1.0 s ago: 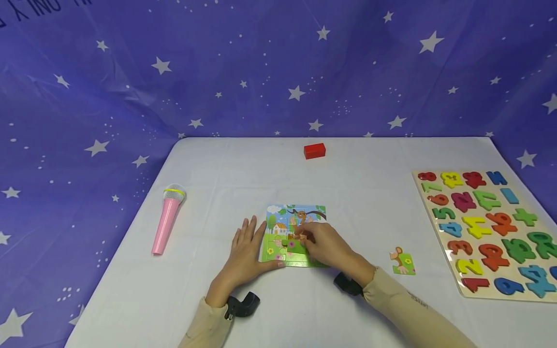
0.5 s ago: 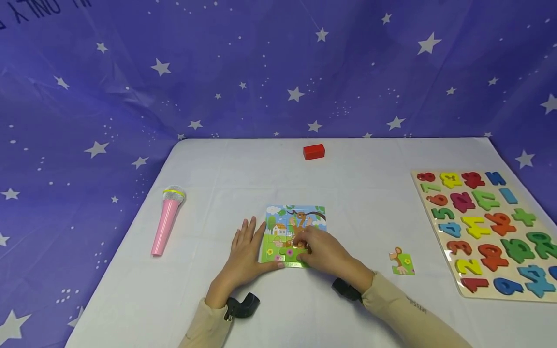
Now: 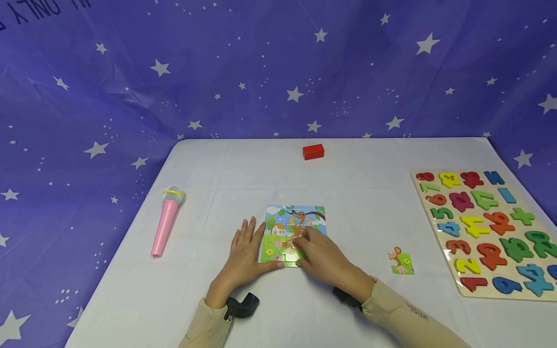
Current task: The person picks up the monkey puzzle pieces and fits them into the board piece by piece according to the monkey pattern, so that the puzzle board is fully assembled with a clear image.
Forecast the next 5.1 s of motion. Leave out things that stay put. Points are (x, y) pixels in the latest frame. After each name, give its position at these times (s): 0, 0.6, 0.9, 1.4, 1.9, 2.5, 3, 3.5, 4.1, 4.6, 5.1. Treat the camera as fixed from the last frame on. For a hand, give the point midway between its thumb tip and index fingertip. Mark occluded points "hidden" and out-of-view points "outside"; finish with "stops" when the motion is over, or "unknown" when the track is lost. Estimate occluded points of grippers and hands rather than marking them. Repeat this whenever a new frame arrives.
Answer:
right hand: (295, 255) (288, 280) (289, 282) (288, 278) (316, 265) (387, 254) (403, 261) (402, 262) (404, 266) (403, 265) (400, 253)

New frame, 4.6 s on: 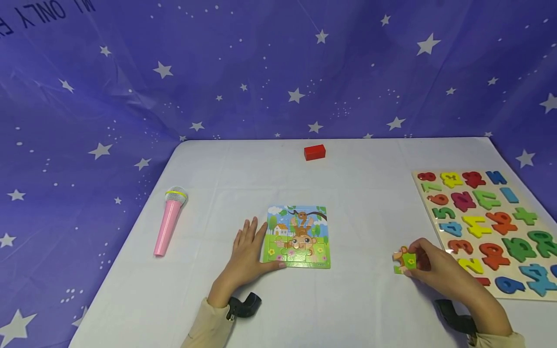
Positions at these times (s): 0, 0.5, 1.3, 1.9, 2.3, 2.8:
green puzzle piece with monkey ear and flower: (406, 261) (402, 261) (372, 253) (320, 242) (318, 246) (318, 249)
right hand: (405, 265) (402, 253) (370, 251) (319, 243) (314, 246) (313, 249)

